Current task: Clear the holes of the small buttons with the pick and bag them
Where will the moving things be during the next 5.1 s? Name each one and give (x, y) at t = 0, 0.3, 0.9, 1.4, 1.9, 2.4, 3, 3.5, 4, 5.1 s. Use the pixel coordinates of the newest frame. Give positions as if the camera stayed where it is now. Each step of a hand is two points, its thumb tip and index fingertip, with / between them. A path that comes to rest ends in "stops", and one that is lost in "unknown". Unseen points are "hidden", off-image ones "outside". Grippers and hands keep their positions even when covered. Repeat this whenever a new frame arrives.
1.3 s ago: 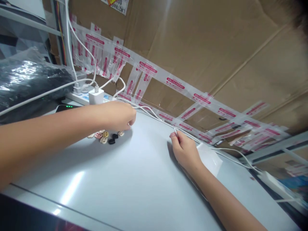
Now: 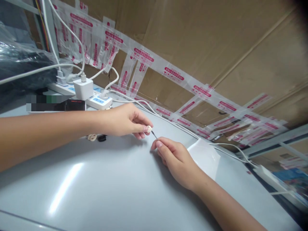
pick with red and blue handle: (155, 137) (155, 139) (154, 142) (168, 144) (172, 144) (173, 142) (169, 144) (170, 144) (167, 145) (158, 135)
small cream button: (149, 130) (150, 131) (149, 135) (154, 138) (156, 140) (159, 139) (154, 139) (155, 139) (153, 140) (148, 140)
left hand: (149, 131)/(153, 130) (150, 134)/(153, 136) (147, 137)/(145, 144) (152, 140)/(154, 149) (157, 142)/(159, 146) (155, 132)/(152, 136) (153, 141)/(150, 145) (154, 140)/(149, 143) (152, 143)/(148, 145) (149, 142)/(145, 144)
right hand: (158, 143)/(154, 154) (157, 144)/(153, 155) (158, 151)/(160, 159) (153, 140)/(155, 146) (155, 141)/(159, 148) (158, 137)/(163, 144) (154, 139)/(157, 146) (155, 139)/(157, 145) (152, 141)/(155, 148) unknown

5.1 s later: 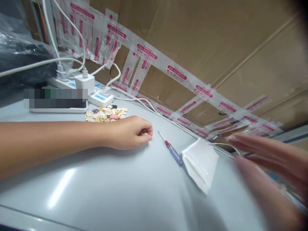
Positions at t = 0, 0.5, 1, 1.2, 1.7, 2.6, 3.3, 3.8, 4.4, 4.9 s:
small cream button: (151, 139) (154, 139) (153, 136) (151, 135) (154, 142) (156, 140) (155, 141) (155, 140) (161, 136) (150, 134)
left hand: (151, 141)/(148, 143) (152, 142)/(149, 145) (152, 138)/(149, 140) (152, 134)/(150, 138) (151, 142)/(149, 146) (150, 138)/(149, 141) (153, 140)/(150, 143) (155, 141)/(152, 138) (140, 137)/(140, 141) (152, 137)/(148, 136)

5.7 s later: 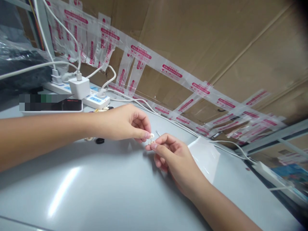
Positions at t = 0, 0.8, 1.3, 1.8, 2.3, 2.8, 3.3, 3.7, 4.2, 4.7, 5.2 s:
small cream button: (152, 136) (154, 137) (156, 136) (155, 138) (153, 138) (154, 138) (153, 139) (154, 139) (165, 133) (174, 129) hidden
left hand: (150, 138)/(148, 138) (155, 140)/(154, 140) (155, 140)/(155, 141) (153, 140)/(157, 142) (152, 141)/(153, 146) (152, 140)/(157, 144) (152, 141)/(154, 143) (153, 141)/(152, 143) (151, 142)/(158, 143) (129, 142)/(129, 148) (150, 151)/(143, 149)
right hand: (150, 143)/(156, 148) (152, 139)/(156, 146) (153, 139)/(152, 146) (155, 136)/(155, 143) (154, 138)/(155, 143) (155, 138)/(156, 143) (153, 140)/(153, 145) (153, 140)/(152, 146) (153, 141)/(154, 144) (172, 131)/(177, 134) (194, 171)/(197, 176)

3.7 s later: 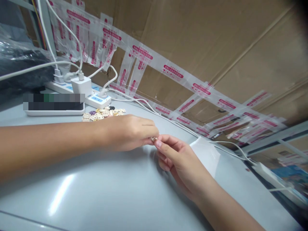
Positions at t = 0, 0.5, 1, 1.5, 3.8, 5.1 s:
small cream button: (154, 139) (166, 133) (174, 129) hidden hidden hidden
left hand: (154, 141)/(153, 143) (152, 142)/(159, 143) (130, 141)/(131, 148) (151, 150)/(143, 149) unknown
right hand: (154, 140)/(153, 146) (154, 140)/(155, 144) (173, 131)/(178, 134) (194, 171)/(197, 176) unknown

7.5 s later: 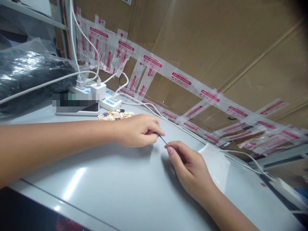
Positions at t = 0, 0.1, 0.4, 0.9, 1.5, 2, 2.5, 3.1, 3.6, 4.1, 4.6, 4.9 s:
small black button: (159, 135) (159, 135) (159, 134) hidden hidden hidden hidden (161, 139) (161, 136) (161, 138) (161, 141) (160, 137)
left hand: (154, 136)/(165, 138) (154, 137)/(166, 140) (156, 137)/(163, 137) (159, 138)/(162, 139) (160, 140)/(163, 141) (162, 141)/(164, 140) (161, 144)/(164, 142) (160, 142)/(165, 139) (160, 139)/(166, 135) (161, 143)/(166, 138) (159, 141)/(165, 147) (158, 141)/(163, 140)
right hand: (170, 150)/(166, 153) (169, 150)/(165, 154) (169, 149)/(167, 154) (168, 149)/(166, 159) (164, 151)/(165, 162) (165, 150)/(163, 159) (166, 151)/(166, 165) (166, 150)/(163, 161) (168, 150)/(165, 160) (169, 151)/(174, 166) (170, 155)/(174, 167) (169, 153)/(173, 165)

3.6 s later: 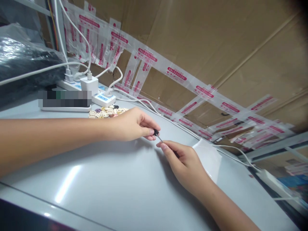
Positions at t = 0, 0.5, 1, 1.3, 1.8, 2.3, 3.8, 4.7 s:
pick with red and blue handle: (162, 141) (162, 142) (160, 144) (162, 142) (177, 147) (173, 150) (177, 149) (177, 150)
small black button: (156, 133) (157, 135) (156, 138) (155, 134) (161, 140) (159, 146) (160, 147) (162, 148)
left hand: (154, 135)/(160, 131) (155, 139)/(160, 134) (153, 137)/(159, 143) (152, 137)/(158, 136) (160, 145)/(167, 145) (157, 149)/(164, 151) (154, 140)/(155, 147) (161, 145)/(157, 147)
right hand: (162, 146)/(159, 156) (163, 147)/(168, 162) (164, 151)/(168, 163) (163, 149)/(167, 161) (162, 142)/(162, 148) (160, 148)/(162, 156) (160, 146)/(163, 151) (162, 147)/(164, 151)

